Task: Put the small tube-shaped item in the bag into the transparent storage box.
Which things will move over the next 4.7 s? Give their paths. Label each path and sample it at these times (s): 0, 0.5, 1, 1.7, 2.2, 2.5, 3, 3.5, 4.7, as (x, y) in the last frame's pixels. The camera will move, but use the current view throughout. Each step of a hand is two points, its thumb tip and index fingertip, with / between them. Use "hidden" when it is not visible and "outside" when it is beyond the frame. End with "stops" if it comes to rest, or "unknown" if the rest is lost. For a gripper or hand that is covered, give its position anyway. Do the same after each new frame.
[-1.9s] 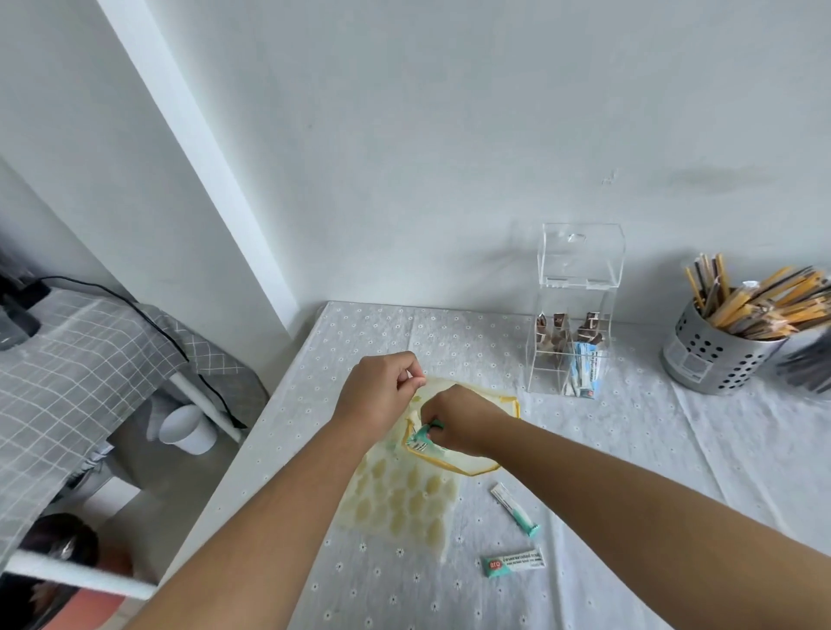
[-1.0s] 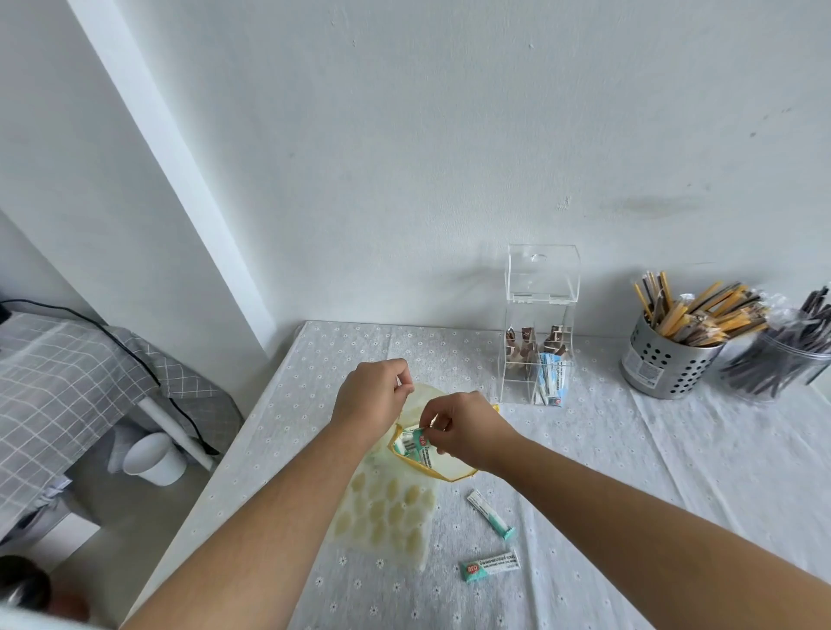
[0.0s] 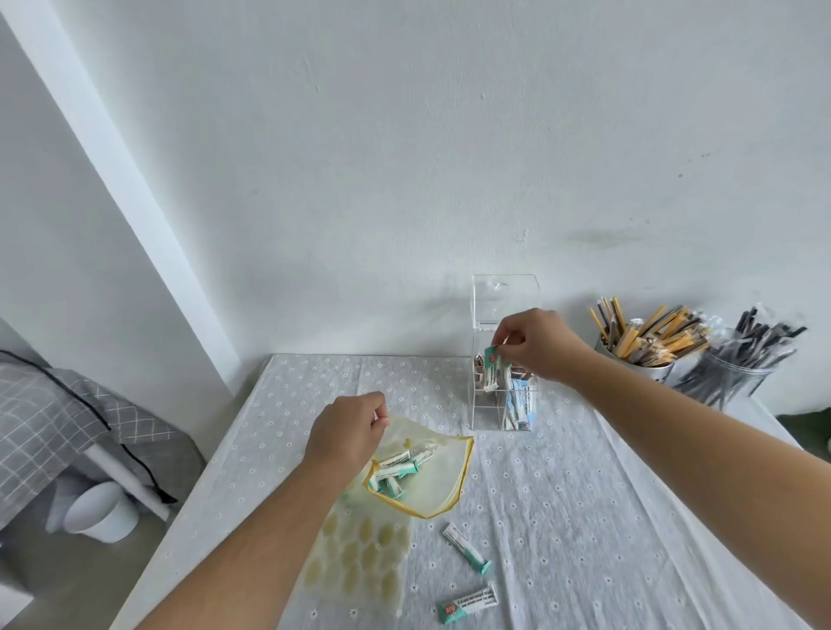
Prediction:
small white and green tube: (491, 368) (487, 369) (479, 397) (483, 403) stops
small white and green tube: hidden hidden hidden hidden hidden hidden (390, 466) (404, 461) (484, 377)
left hand: (382, 413)/(382, 419) (388, 413)/(389, 419) (395, 411)/(394, 417) (396, 407)/(395, 413) (399, 419)/(397, 426) (387, 418)/(385, 424) (389, 418)/(386, 422) (392, 418)/(389, 423) (393, 411)/(394, 418)
right hand: (498, 349)/(497, 352) (494, 351)/(485, 354) (488, 377)/(480, 378) (475, 371)/(470, 371) (404, 479)/(399, 474) (395, 487)/(399, 458) (393, 465)/(393, 467) (407, 468)/(403, 465) (483, 375)/(487, 370)

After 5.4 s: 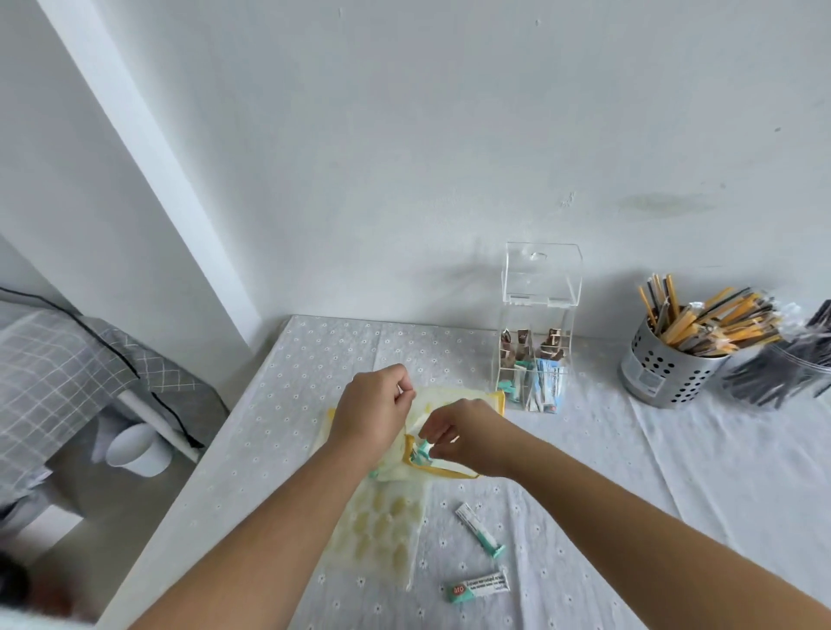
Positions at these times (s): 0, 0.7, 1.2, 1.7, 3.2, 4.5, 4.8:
clear ziplock bag with yellow seal: (431, 431) (434, 451) (434, 455) (435, 445) (447, 442) (451, 479) (443, 473)
small white and green tube: hidden hidden (411, 455) (432, 438) (516, 364) hidden hidden
left hand: (411, 389)/(409, 396) (410, 407)/(408, 415) (410, 408)/(409, 414) (417, 393)/(416, 398) (420, 391)/(421, 398) (419, 430)/(418, 436) (417, 422)/(414, 426)
right hand: (431, 450)/(422, 437) (425, 462)/(415, 449) (409, 465)/(411, 461) (441, 445)/(429, 435) (515, 338)/(524, 334) (411, 469)/(415, 463) (417, 462)/(424, 460)

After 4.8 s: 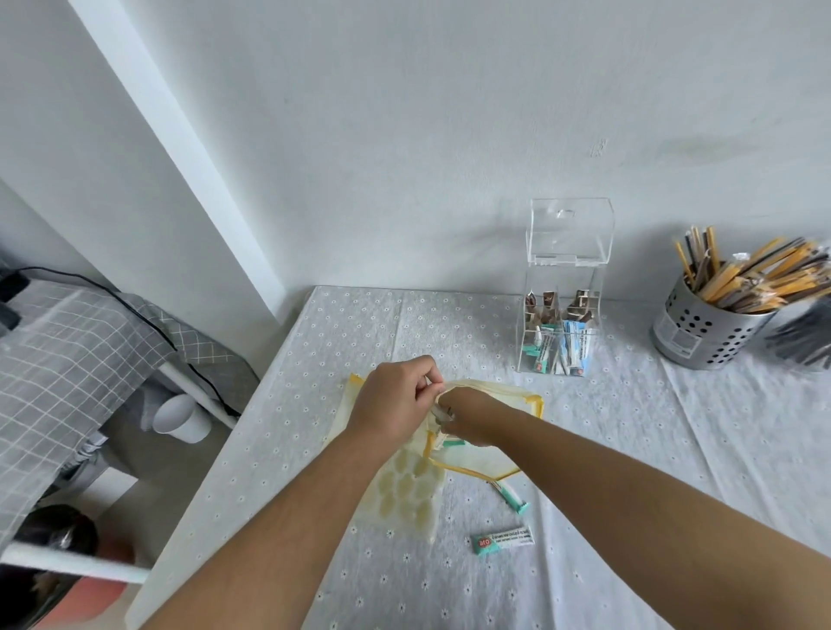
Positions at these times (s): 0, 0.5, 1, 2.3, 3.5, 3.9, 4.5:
clear ziplock bag with yellow seal: (467, 431) (471, 407) (471, 406) (476, 406) (475, 394) (476, 421) (464, 398)
small white and green tubes: (444, 414) (492, 375) (544, 311) (536, 326) hidden hidden hidden
small white and green tube: (452, 443) (452, 443) (452, 443) (452, 443) (452, 443) (461, 419) (473, 387)
left hand: (441, 382)/(437, 387) (444, 360)/(443, 366) (444, 359)/(444, 365) (449, 360)/(449, 366) (449, 355)/(448, 361) (453, 368)/(450, 375) (446, 350)/(445, 356)
right hand: (441, 424)/(448, 422) (495, 372)/(491, 368) (559, 299)/(555, 306) (558, 306)/(537, 303) (462, 415)/(453, 399) (465, 427)/(459, 415) (483, 379)/(476, 375)

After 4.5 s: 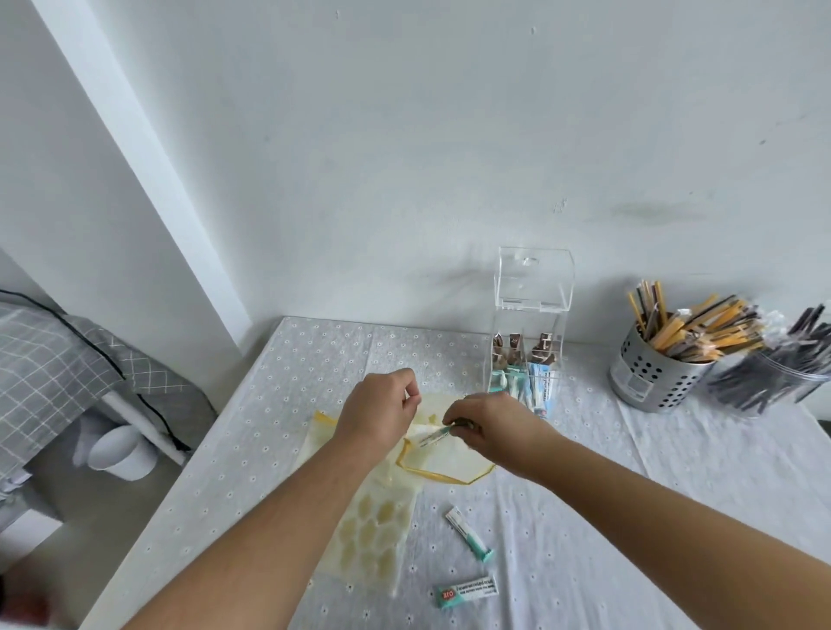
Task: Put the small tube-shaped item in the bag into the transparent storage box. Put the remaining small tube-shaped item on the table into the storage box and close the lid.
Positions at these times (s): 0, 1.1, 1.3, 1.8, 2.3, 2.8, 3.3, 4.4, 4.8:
clear ziplock bag with yellow seal: (431, 442) (443, 435) (442, 433) (421, 427) (384, 442) (338, 488) (333, 499) (367, 492) (367, 492)
small white and green tube: (469, 534) (469, 534) (469, 534) (469, 534) (469, 534) (469, 534) (469, 534) (502, 491) (536, 360)
small white and green tube: (466, 591) (466, 591) (466, 591) (466, 591) (466, 591) (466, 591) (466, 591) (469, 559) (488, 375)
small white and green tube: (440, 433) (509, 371) (509, 376) (499, 380) hidden hidden hidden hidden hidden
left hand: (415, 392)/(413, 398) (417, 395)/(415, 400) (415, 394)/(415, 399) (395, 380)/(397, 386) (283, 362)/(342, 401) (303, 464)/(280, 456) (335, 523)/(334, 468) (454, 558)/(456, 562) (485, 368)/(492, 365)
right hand: (451, 423)/(444, 418) (512, 347)/(501, 349) (516, 354)/(507, 358) (514, 368)/(482, 351) (421, 438)/(415, 450) (400, 450)/(420, 439) (342, 518)/(361, 466) (508, 504)/(515, 496) (555, 351)/(546, 351)

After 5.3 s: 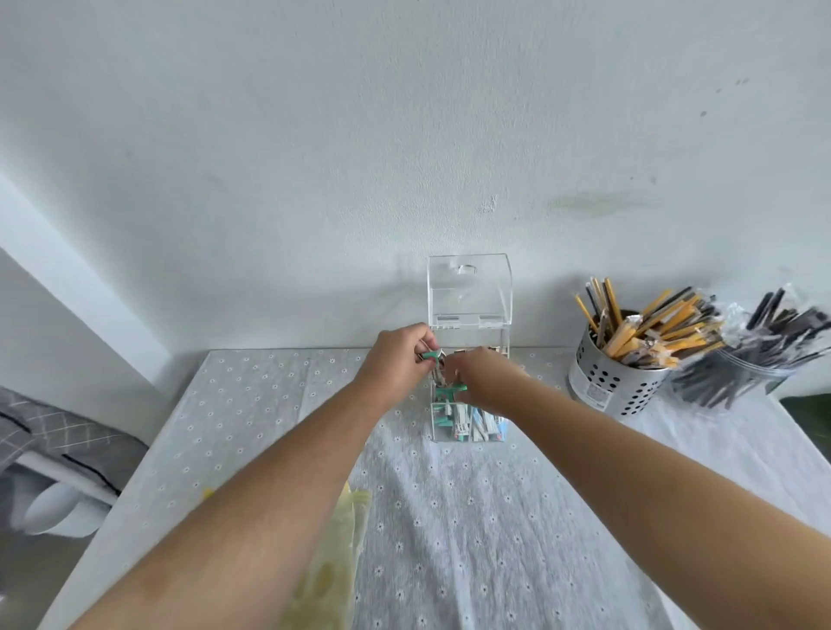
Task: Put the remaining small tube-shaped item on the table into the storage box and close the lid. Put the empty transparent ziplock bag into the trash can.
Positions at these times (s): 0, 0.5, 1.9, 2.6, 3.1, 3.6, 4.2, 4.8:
clear ziplock bag with yellow seal: (322, 572) (322, 572) (322, 572) (322, 572) (322, 572) (271, 590) (331, 604) outside
clear ziplock bag with yellow seal: (335, 569) (335, 569) (335, 569) (335, 569) (335, 569) (288, 581) (359, 572) outside
transparent storage box with lid: (469, 383) (469, 383) (470, 384) (469, 364) (465, 342) (472, 346) stops
left hand: (432, 361)/(436, 351) (444, 374)/(444, 370) (451, 407)/(438, 386) (450, 368)/(458, 355) (456, 342)/(457, 321) (250, 552)/(223, 498) (294, 594)/(264, 498) outside
right hand: (464, 389)/(449, 383) (453, 388)/(460, 381) (522, 380)/(518, 381) (507, 363)/(503, 357) (501, 345)/(498, 334) (347, 562)/(375, 538) (400, 615)/(414, 624) outside

